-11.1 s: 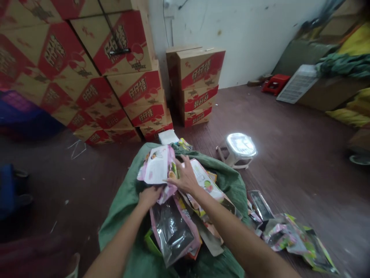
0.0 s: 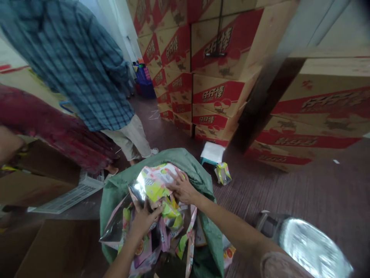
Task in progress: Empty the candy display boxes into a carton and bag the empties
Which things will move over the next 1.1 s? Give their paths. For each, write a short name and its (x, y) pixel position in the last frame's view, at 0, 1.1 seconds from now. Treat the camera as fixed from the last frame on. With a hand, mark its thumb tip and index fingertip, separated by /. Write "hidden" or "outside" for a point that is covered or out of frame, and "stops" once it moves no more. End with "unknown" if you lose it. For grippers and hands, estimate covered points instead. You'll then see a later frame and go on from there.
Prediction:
bunch of empty green, pink and orange candy boxes: (153, 197) (165, 204)
left hand: (157, 213)/(156, 200) (166, 210)/(150, 197)
right hand: (173, 193)/(166, 185) (189, 182)/(188, 181)

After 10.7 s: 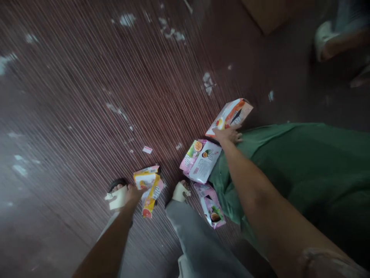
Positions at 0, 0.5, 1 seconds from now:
empty yellow and white candy box: hidden (160, 187) (168, 192)
empty orange and white candy box: (230, 118) (221, 135) (219, 172)
right hand: (213, 129)/(238, 126) (216, 149)/(221, 143) (215, 190)/(219, 183)

